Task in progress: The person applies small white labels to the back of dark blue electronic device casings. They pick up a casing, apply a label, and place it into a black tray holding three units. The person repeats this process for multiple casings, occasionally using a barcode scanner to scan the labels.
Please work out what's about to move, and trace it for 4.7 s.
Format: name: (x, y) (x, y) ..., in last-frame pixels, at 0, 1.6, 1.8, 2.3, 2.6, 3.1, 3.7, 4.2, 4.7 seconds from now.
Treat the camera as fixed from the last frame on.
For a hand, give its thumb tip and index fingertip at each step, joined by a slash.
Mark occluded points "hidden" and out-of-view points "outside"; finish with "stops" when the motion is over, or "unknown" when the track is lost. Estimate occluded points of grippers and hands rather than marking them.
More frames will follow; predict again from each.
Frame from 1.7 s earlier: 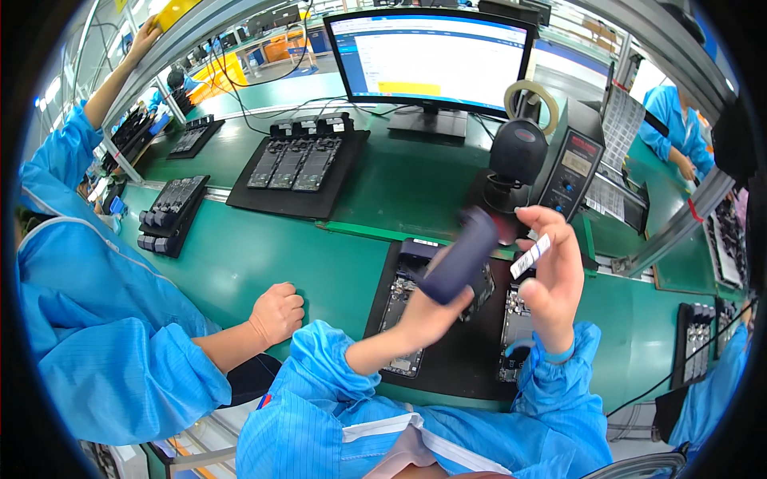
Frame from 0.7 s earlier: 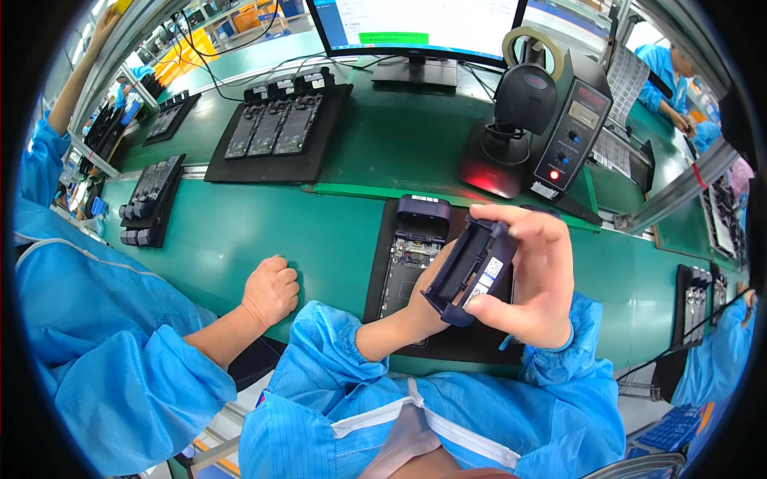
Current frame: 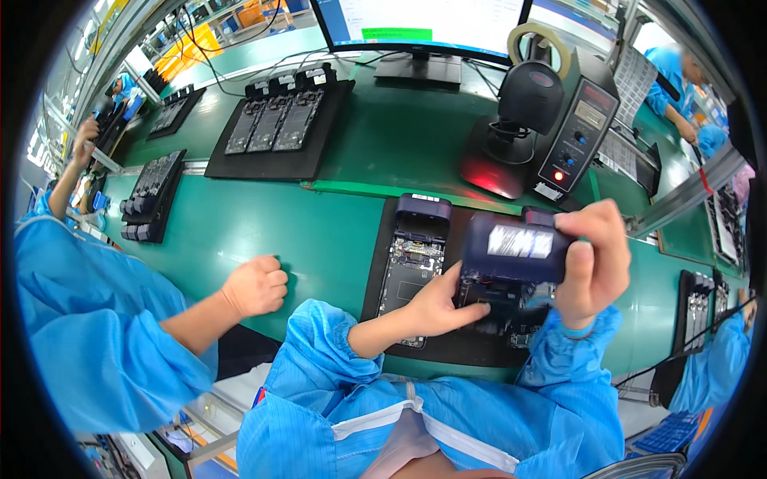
dark blue device casing: (508, 273) (486, 231) stops
dark blue device casing: (533, 317) (522, 284) (459, 291) (455, 276) (455, 267) (437, 135) (492, 272) (496, 261) (461, 252)
small white barcode label: (519, 243) (479, 207) (479, 207) (479, 207) (479, 207) (479, 207) hidden hidden hidden
small white barcode label: hidden hidden hidden (614, 165) (548, 166) (607, 188) (554, 324) (541, 300) (419, 219)
left hand: (484, 308)/(489, 263) (490, 347)/(501, 312) (488, 335)/(499, 305) (450, 296)/(467, 275) (464, 297)/(476, 270) (445, 136)/(458, 136) (471, 283)/(487, 230) (469, 279)/(488, 220) (481, 302)/(491, 256)
right hand: (561, 240)/(559, 219) (531, 280)/(527, 250) (512, 308)/(512, 291) (616, 163)/(608, 168) (573, 157)/(559, 167) (633, 169)/(615, 185) (520, 369)/(554, 296) (513, 319)/(551, 275) (530, 303)/(560, 190)

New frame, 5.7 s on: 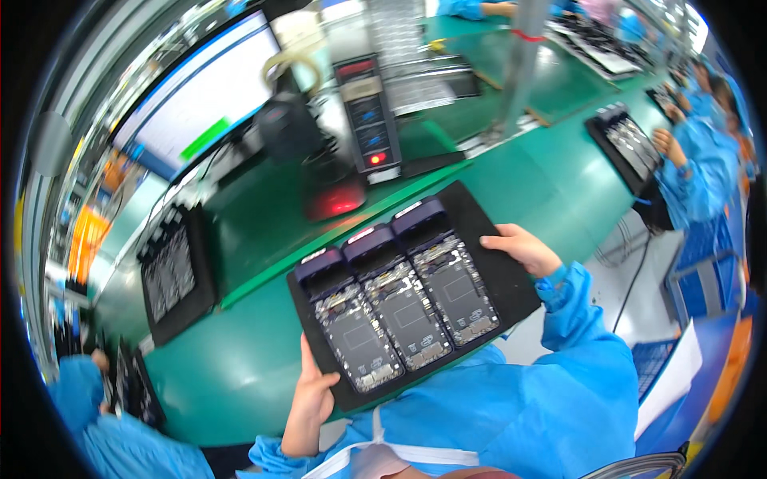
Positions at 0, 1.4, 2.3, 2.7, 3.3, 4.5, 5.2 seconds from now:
dark blue device casing: (349, 326) (577, 130) hidden hidden hidden hidden hidden
dark blue device casing: (399, 301) (597, 159) hidden hidden hidden hidden hidden
dark blue device casing: (448, 274) (621, 186) hidden hidden hidden hidden hidden
black foam tray: (413, 299) (602, 180) hidden hidden hidden hidden hidden
dark blue device casing: (152, 281) (152, 281) (152, 281) (152, 281) (163, 304) (372, 282) (335, 321)
dark blue device casing: (167, 271) (167, 271) (167, 271) (167, 271) (178, 285) (418, 261) (414, 270)
dark blue device casing: (181, 260) (181, 260) (181, 260) (181, 260) (194, 265) (458, 237) (448, 227)
black foam tray: (176, 278) (176, 278) (176, 278) (176, 278) (194, 303) (418, 288) (399, 300)
left hand: (339, 380)/(310, 331) (547, 156)/(531, 136) (546, 225)/(548, 211) (234, 326)/(218, 320) (184, 347)/(184, 346) (357, 321)/(334, 291) (351, 337)/(353, 310)
right hand: (484, 243)/(474, 240) (647, 217)/(648, 210) (521, 149)/(522, 168) (294, 299)/(283, 291) (240, 275)/(245, 260) (491, 221)/(492, 197) (466, 96)/(462, 103)

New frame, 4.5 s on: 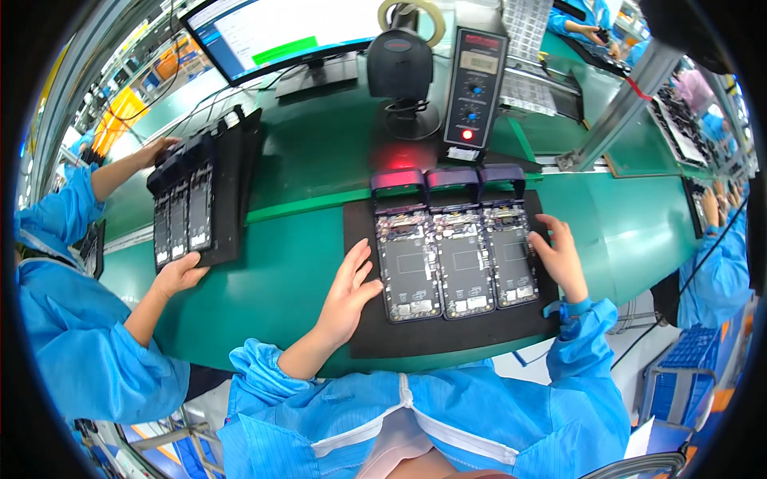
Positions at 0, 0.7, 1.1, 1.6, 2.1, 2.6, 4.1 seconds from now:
dark blue device casing: (405, 249) (353, 274) (338, 191) (313, 177) (377, 237) (380, 273) (380, 272)
dark blue device casing: (461, 247) (456, 254) (456, 254) (456, 254) (456, 254) (456, 254) (323, 146)
black foam tray: (449, 273) (433, 278) stops
small white barcode label: hidden (547, 112) (420, 118) (444, 168) (397, 244) (358, 198) hidden
small white barcode label: hidden hidden hidden hidden hidden (539, 111) (508, 135)
left hand: (374, 282)/(361, 244) (362, 296)/(373, 269) (346, 192)/(358, 178) (344, 192)/(338, 172) (399, 256)/(388, 218) (378, 284)/(341, 238) (337, 142)/(349, 135)
right hand: (533, 238)/(541, 216) (556, 113)/(549, 118) (443, 120)/(431, 126) (435, 172)/(446, 148) (391, 249)/(424, 205) (545, 112)/(537, 127) (514, 101)/(505, 121)

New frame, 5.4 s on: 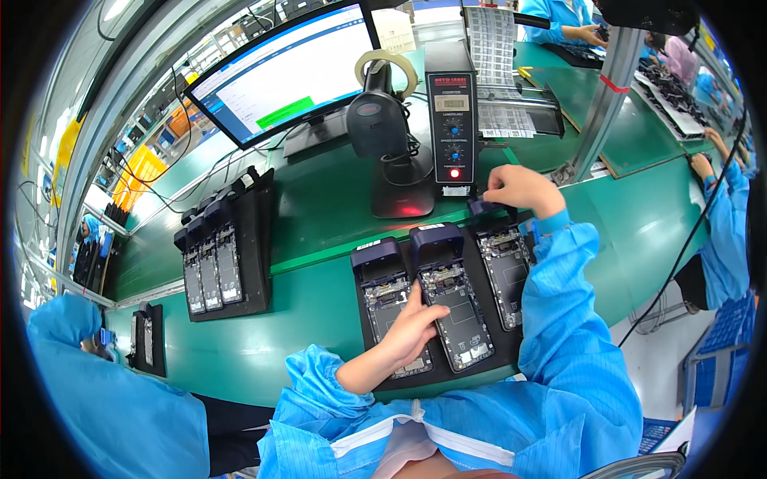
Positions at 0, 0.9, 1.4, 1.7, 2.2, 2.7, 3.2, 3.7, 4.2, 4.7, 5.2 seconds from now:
dark blue device casing: (451, 299) (437, 316) stops
dark blue device casing: (503, 261) (395, 278) (344, 225) (324, 201) (416, 277) (418, 279) (394, 281) (538, 275) (517, 291) (491, 245) (491, 245)
small white barcode label: hidden (517, 134) (412, 161) (527, 164) (462, 305) (446, 292) (356, 270) (515, 206) (498, 225) (487, 218) (487, 218)
left hand: (447, 312)/(435, 275) (411, 305)/(418, 283) (352, 233)/(364, 218) (336, 202)/(345, 194) (423, 297)/(407, 237) (422, 292)/(404, 237) (421, 329)/(421, 284) (389, 341)/(364, 306) (394, 348)/(373, 308) stops
right hand: (487, 197)/(498, 191) (530, 131)/(522, 144) (425, 155)/(420, 166) (525, 123)/(521, 154) (433, 344)/(444, 287) (406, 327)/(429, 280) (429, 307)/(408, 240) (550, 269)/(552, 247) (523, 284)/(527, 264) (469, 289)/(467, 273) (459, 318)/(472, 310)

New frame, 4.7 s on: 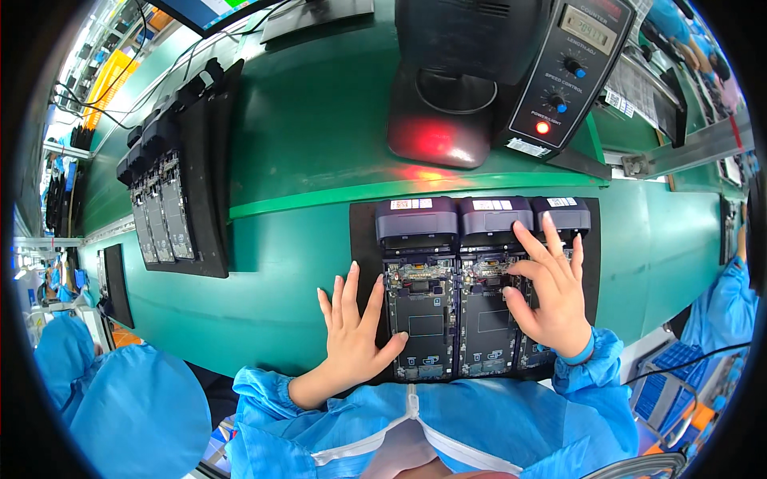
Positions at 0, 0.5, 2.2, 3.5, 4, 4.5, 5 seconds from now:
dark blue device casing: (421, 293) (421, 293) (684, 235) hidden hidden hidden hidden
dark blue device casing: (490, 291) (490, 291) (684, 257) hidden hidden hidden hidden
dark blue device casing: (558, 245) (558, 245) (686, 287) hidden hidden hidden hidden
black foam tray: (475, 291) (475, 291) (674, 253) hidden hidden hidden hidden
dark blue device casing: (140, 216) (140, 216) (140, 216) (195, 295) (273, 359) (406, 272) (406, 272)
dark blue device casing: (156, 208) (156, 208) (156, 208) (197, 279) (276, 414) (498, 414) (498, 414)
dark blue device casing: (176, 198) (176, 198) (176, 198) (220, 226) (338, 289) (539, 264) (541, 265)
black foam tray: (179, 210) (179, 210) (179, 210) (226, 255) (314, 337) (443, 308) (443, 308)
left hand: (400, 336)/(380, 281) (399, 335)/(379, 280) (464, 284)/(497, 260) (192, 330)/(198, 337) (281, 395)/(277, 396) (373, 330)/(348, 307) (373, 302)/(358, 252)
right hand: (513, 290)/(517, 273) (495, 332)/(513, 327) (645, 290)/(658, 278) (419, 280)/(411, 273) (438, 315)/(437, 270) (588, 320)/(606, 282) (570, 267)/(588, 229)

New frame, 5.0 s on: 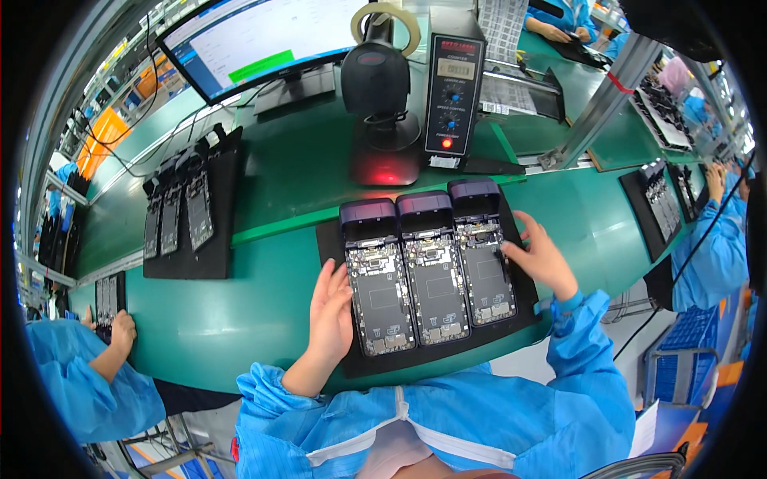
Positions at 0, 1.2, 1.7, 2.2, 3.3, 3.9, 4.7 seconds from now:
dark blue device casing: (378, 280) (295, 158) (352, 226) (363, 233) (357, 296) stops
dark blue device casing: (434, 271) (434, 271) (434, 271) (434, 271) (434, 271) (435, 286) (319, 178)
small white barcode label: hidden (509, 149) (398, 236) (405, 230) (329, 219) (329, 219) hidden
small white barcode label: hidden hidden hidden hidden (527, 111) (381, 157) (451, 148)
left hand: (346, 290)/(334, 259) (310, 155)/(318, 148) (359, 248)/(340, 203) (358, 252)/(337, 208) (372, 304)/(332, 257) (440, 307)/(442, 279) (349, 190)/(343, 174)
right hand: (507, 247)/(517, 216) (523, 111)/(510, 135) (370, 264)/(381, 221) (372, 257)/(386, 220) (538, 109)/(529, 122) (400, 153)/(393, 155) (441, 159)/(451, 134)

